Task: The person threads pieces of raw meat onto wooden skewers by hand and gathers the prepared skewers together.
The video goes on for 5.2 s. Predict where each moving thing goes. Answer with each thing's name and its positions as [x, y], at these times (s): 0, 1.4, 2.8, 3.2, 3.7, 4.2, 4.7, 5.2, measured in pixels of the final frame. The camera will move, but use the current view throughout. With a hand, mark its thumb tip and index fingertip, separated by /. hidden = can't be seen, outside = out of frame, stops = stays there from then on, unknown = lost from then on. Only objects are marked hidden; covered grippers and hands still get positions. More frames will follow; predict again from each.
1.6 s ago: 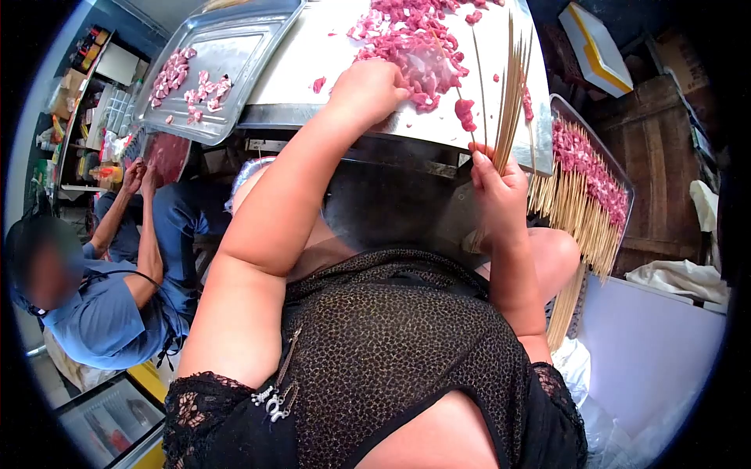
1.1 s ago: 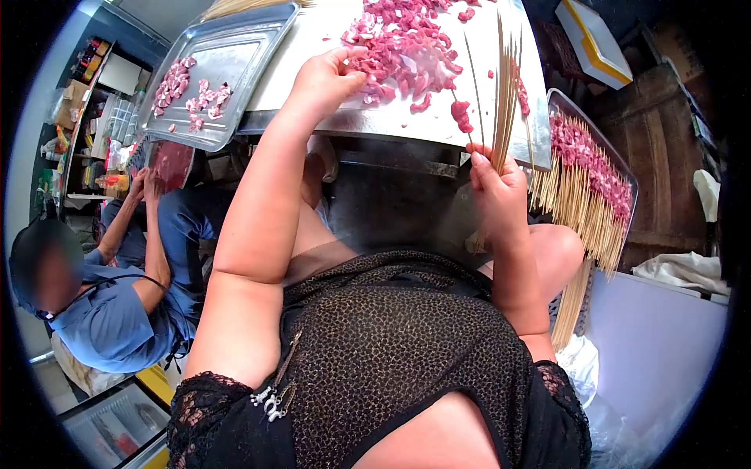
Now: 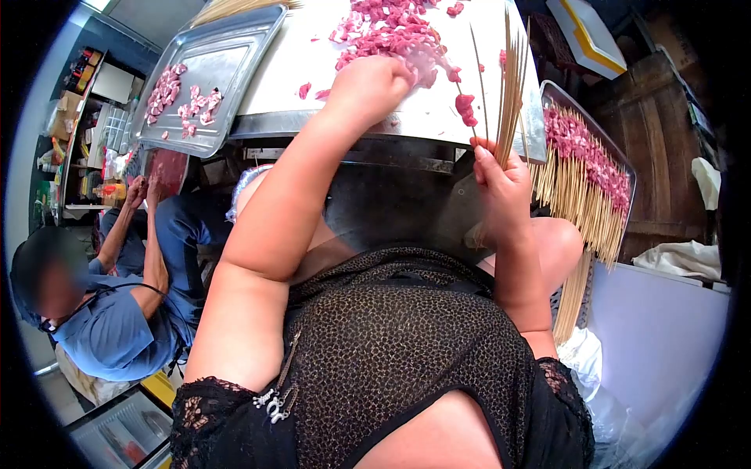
bundle of wooden skewers: [508, 117] [488, 124] [486, 118] [482, 123] [491, 114] [490, 116] [477, 93] [481, 102]
wooden skewer with meat: [464, 106] [443, 112] [436, 108] [433, 110] [434, 107] [437, 102] [419, 75] [423, 81]
left hand: [408, 86]/[404, 81] [396, 36]/[411, 38] [393, 26]/[406, 24] [390, 32]/[406, 34] [393, 28]/[421, 34] [403, 31]/[425, 33] [387, 23]/[410, 21] [405, 29]/[423, 29]
right hand: [480, 149]/[473, 140] [472, 162]/[464, 156] [464, 156]/[456, 148] [458, 158]/[451, 151] [459, 155]/[449, 149] [459, 148]/[452, 141] [451, 130]/[441, 121] [454, 142]/[445, 134]

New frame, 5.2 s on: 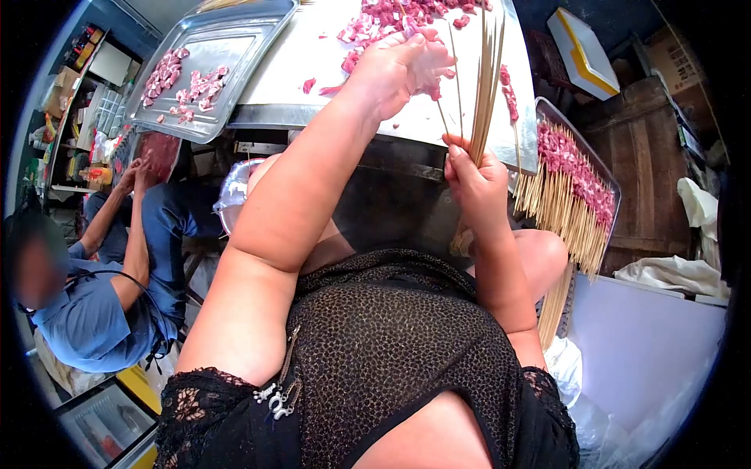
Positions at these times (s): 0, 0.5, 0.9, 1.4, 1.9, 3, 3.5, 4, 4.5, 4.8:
bundle of wooden skewers: [483, 111] [491, 114] [509, 122] [546, 114] [502, 114] [449, 122] [445, 116] [448, 124] [450, 119] [449, 115]
wooden skewer with meat: [433, 87] [446, 92] [455, 88] [502, 85] [483, 96] stops
left hand: [420, 35]/[436, 37] [441, 59]/[456, 68] [415, 36]/[441, 57] [376, 35]/[380, 37] [336, 84]/[335, 92] [358, 41]/[373, 45] [370, 52]/[388, 56] [364, 45]/[374, 43] [370, 46]/[384, 47] [353, 38]/[369, 36]
right hand: [456, 147]/[446, 139] [460, 148]/[451, 139] [473, 157]/[465, 148] [516, 155]/[512, 145] [480, 150]/[468, 145] [435, 159]/[428, 146] [431, 151]/[425, 138] [432, 160]/[427, 146] [433, 154]/[428, 139] [433, 152]/[428, 137]

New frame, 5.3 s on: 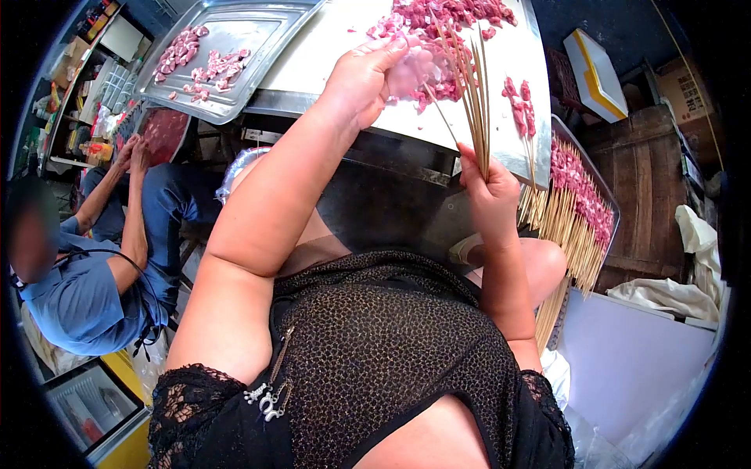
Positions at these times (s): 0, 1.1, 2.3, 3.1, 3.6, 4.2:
bundle of wooden skewers: [479, 129] [519, 133] [471, 127] [454, 158] [436, 190] [504, 123]
wooden skewer with meat: [437, 106] [477, 113] [430, 115] [193, 389] [406, 192] [466, 106]
piece of raw meat: hidden [382, 63] [408, 52] hidden hidden [442, 25]
left hand: [404, 42]/[418, 45] [373, 73]/[372, 67] [390, 39]/[402, 41] [419, 18]/[428, 17] [417, 12]/[443, 17] [436, 23]/[446, 20]
right hand: [466, 161]/[463, 147] [489, 161]/[484, 147] [457, 165]/[448, 153] [392, 351]/[381, 334] [464, 244]/[455, 220] [487, 156]/[481, 140]

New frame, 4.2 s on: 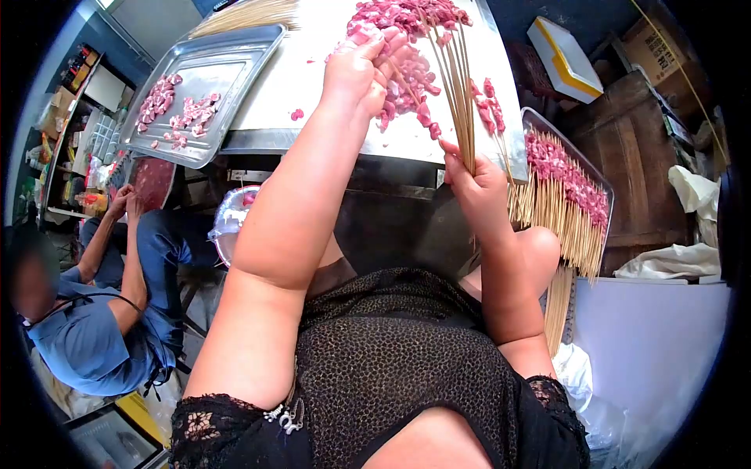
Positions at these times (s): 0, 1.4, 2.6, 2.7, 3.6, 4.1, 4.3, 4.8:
bundle of wooden skewers: [462, 122] [475, 136] [492, 132] [494, 131] [463, 137] [475, 139] [477, 141] [471, 138]
wooden skewer with meat: [421, 113] [439, 119] [452, 120] [451, 121] [420, 127] [434, 123] stops
piece of raw meat: [385, 39] [424, 68] hidden hidden hidden hidden hidden hidden
piece of raw meat: hidden hidden [452, 93] [451, 98] [378, 57] [396, 55] [401, 57] [403, 64]
left hand: [377, 38]/[388, 33] [421, 67]/[433, 68] [446, 93]/[454, 94] [443, 100]/[448, 96] [371, 64]/[383, 66] [395, 53]/[407, 59] [397, 56]/[409, 61] [402, 63]/[415, 68]
right hand: [451, 159]/[443, 144] [459, 167]/[452, 154] [467, 163]/[460, 148] [468, 163]/[461, 148] [449, 173]/[440, 158] [459, 173]/[450, 160] stops

